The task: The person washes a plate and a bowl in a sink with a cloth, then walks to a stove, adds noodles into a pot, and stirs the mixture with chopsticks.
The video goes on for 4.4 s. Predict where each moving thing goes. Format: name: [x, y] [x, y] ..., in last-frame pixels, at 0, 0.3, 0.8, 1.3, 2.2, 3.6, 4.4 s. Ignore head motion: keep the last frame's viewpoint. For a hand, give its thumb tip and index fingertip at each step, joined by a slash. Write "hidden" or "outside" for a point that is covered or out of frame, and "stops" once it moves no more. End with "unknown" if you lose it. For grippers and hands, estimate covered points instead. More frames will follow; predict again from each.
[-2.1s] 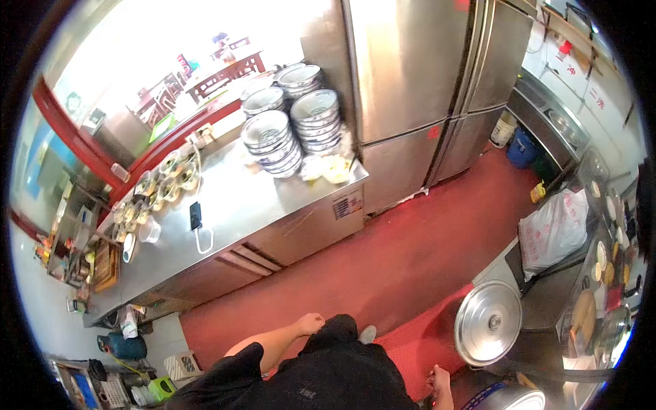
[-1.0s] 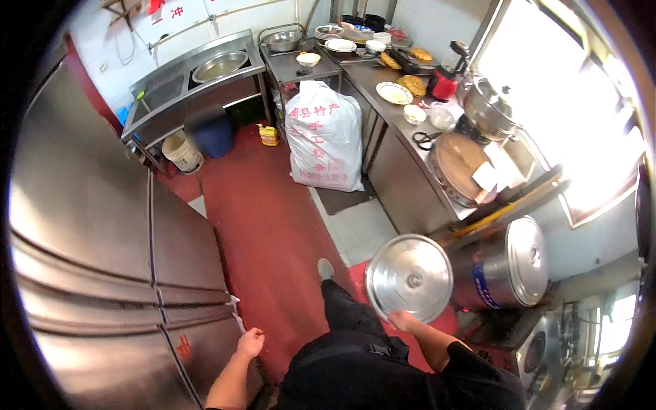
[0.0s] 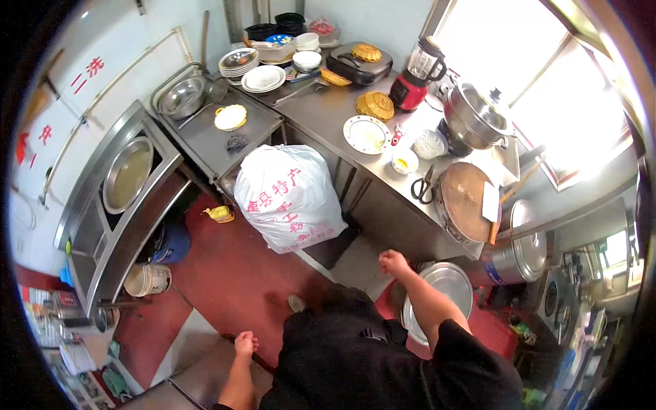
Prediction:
white plate with colorful dotted rim: [367, 134] [367, 134] [366, 134] [343, 128] [126, 176] [120, 187] [118, 186]
grayish dishcloth: hidden hidden hidden hidden hidden [127, 176] [119, 191]
left hand: [250, 332]/[253, 333] [232, 314]/[235, 314] [227, 310]/[229, 312] [203, 283]/[207, 282] [102, 202]/[111, 204] [120, 192]/[122, 196] [117, 193]/[119, 194]
right hand: [378, 258]/[379, 257] [373, 177]/[372, 179] [372, 145]/[372, 149] [349, 139]/[351, 143] [130, 169]/[133, 172] [126, 179]/[130, 174] [120, 195]/[121, 195]

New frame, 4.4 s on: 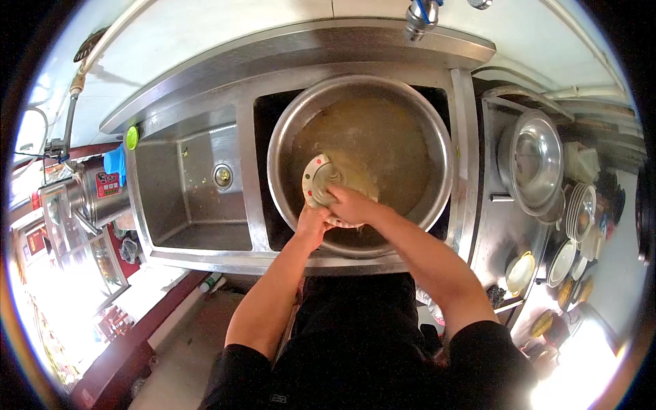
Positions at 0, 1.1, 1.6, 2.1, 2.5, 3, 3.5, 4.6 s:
white plate with colorful dotted rim: [334, 189] [348, 176] [326, 184] [329, 177] [330, 189] [328, 188] [327, 176] [355, 173]
grayish dishcloth: [326, 184] hidden [381, 173] [339, 170] [361, 163] [378, 156] [337, 190] [365, 218]
left hand: [328, 208]/[325, 195] [306, 182]/[324, 177] [310, 193]/[312, 181] [330, 216]/[330, 187] [320, 219]/[319, 191] [318, 218]/[316, 190] [326, 204]/[327, 187] [324, 193]/[306, 174]
right hand: [329, 209]/[325, 192] [384, 159]/[368, 158] [390, 199]/[388, 175] [320, 218]/[316, 199] [363, 171]/[362, 166] [372, 182]/[375, 159] [324, 228]/[327, 200] [372, 189]/[368, 189]

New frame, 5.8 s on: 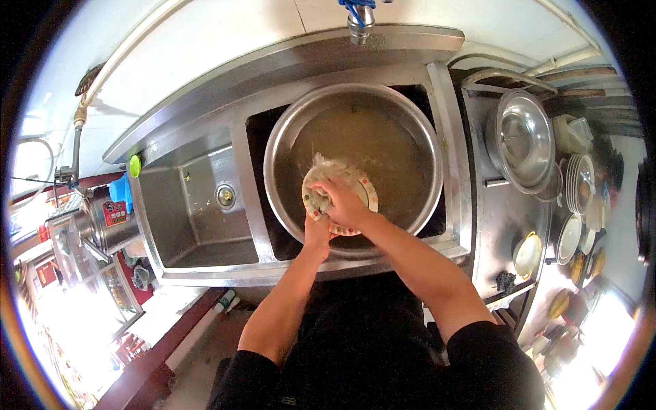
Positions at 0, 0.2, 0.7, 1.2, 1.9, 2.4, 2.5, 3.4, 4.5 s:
white plate with colorful dotted rim: [341, 197] [331, 194] [338, 188] [334, 189] [346, 180] [359, 163] [353, 167] [337, 143] [344, 138]
grayish dishcloth: [322, 191] [358, 153] [341, 206] [330, 201] hidden hidden hidden [381, 191] [381, 191]
left hand: [331, 216]/[325, 204] [325, 210]/[321, 199] [321, 200]/[325, 195] [328, 211]/[321, 199] [322, 202]/[327, 194] [338, 188]/[345, 180] [327, 196]/[336, 188] [321, 177]/[319, 165] [314, 159]/[316, 146]
right hand: [319, 206]/[315, 182] [349, 196]/[343, 176] [355, 223]/[343, 209] [345, 211]/[337, 193] [373, 197]/[378, 180] [396, 185]/[396, 166] [394, 184]/[394, 170] outside [375, 133]/[373, 128]

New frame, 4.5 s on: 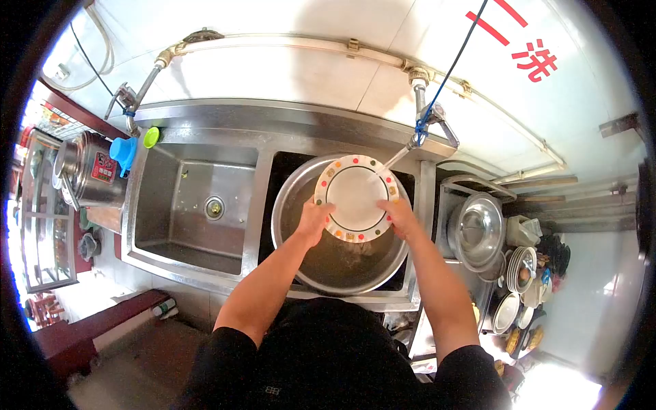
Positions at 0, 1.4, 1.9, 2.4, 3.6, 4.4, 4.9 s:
white plate with colorful dotted rim: [357, 198] [367, 184] [356, 184] [374, 180] [445, 276] [444, 294] [444, 293]
left hand: [333, 205]/[335, 197] [363, 195]/[354, 178] [334, 167]/[322, 165] [368, 182]/[350, 166] [336, 254]/[337, 237] [364, 248]/[372, 232] [473, 133]/[493, 117]
right hand: [379, 201]/[376, 197] [382, 180]/[374, 183] [370, 192]/[363, 187] [385, 173]/[376, 179] [446, 302]/[449, 294] [442, 311]/[450, 317] [443, 315]/[444, 316]

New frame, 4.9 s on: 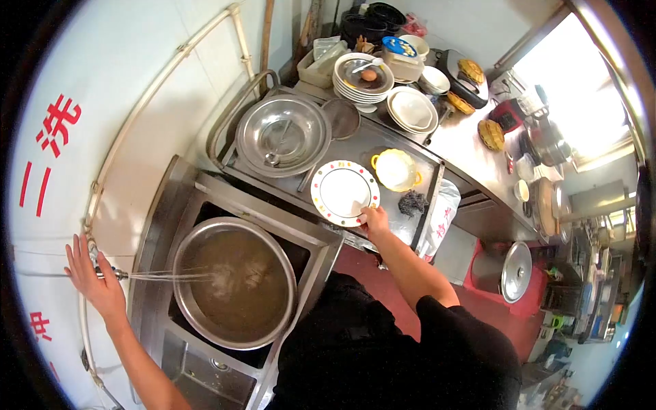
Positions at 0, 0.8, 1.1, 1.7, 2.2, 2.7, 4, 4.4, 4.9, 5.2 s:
white plate with colorful dotted rim: [344, 193] [456, 203] [460, 164] [455, 134] [455, 134] [455, 134] hidden hidden hidden hidden
small white bowl: [521, 191] [521, 191] [521, 191] [524, 189] [514, 190] [380, 244] [211, 327] [192, 375] [195, 383] [197, 380]
left hand: [93, 255]/[79, 236] [130, 300]/[108, 290] [270, 311]/[264, 306] [354, 297]/[350, 294] [361, 296]/[356, 295] [322, 310]/[316, 304] [216, 336]/[216, 332] [198, 373]/[204, 368] [203, 384]/[205, 377] [205, 382]/[207, 377]
right hand: [362, 209]/[366, 205] [463, 222]/[465, 220] [470, 177]/[471, 177] [520, 190]/[513, 194] [515, 193]/[514, 189] [394, 245]/[382, 230] [212, 321]/[208, 315] [191, 371]/[180, 362] [196, 377]/[187, 370] [190, 375]/[182, 368]

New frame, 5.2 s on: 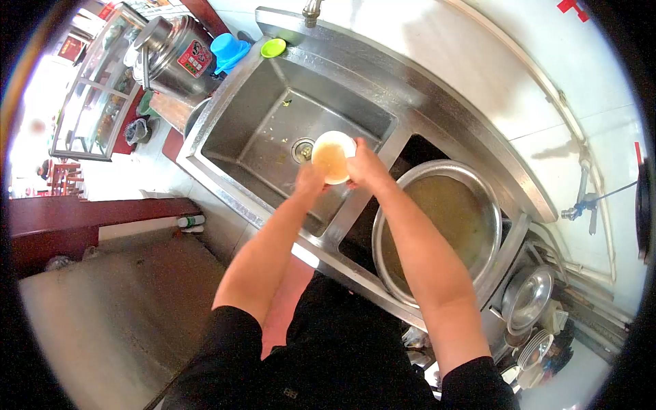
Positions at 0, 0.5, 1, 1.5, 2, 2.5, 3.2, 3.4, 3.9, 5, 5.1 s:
small white bowl: [334, 157] [335, 160] [336, 165] [343, 170] [363, 159] [442, 217] [360, 156] [345, 153] [335, 176] [418, 230] [417, 233]
grayish dishcloth: [439, 252] [439, 252] [439, 252] [439, 252] [439, 252] hidden hidden hidden hidden [428, 248] [424, 247]
left hand: [321, 161]/[328, 166] [331, 168]/[331, 177] [327, 161]/[332, 173] [335, 156]/[330, 167] [365, 181]/[376, 192] [397, 217]/[400, 209] [366, 171]/[367, 169] [341, 166]/[346, 162] [316, 173]/[327, 168] [409, 238]/[408, 220] [411, 241]/[408, 222]
right hand: [352, 155]/[356, 139] [355, 161]/[354, 144] [354, 166]/[353, 151] [360, 168]/[359, 157] [380, 169]/[387, 146] [449, 224]/[460, 211] [367, 162]/[370, 154] [354, 163]/[353, 157] [332, 153]/[319, 143] [432, 252]/[450, 238] [434, 257]/[444, 244]

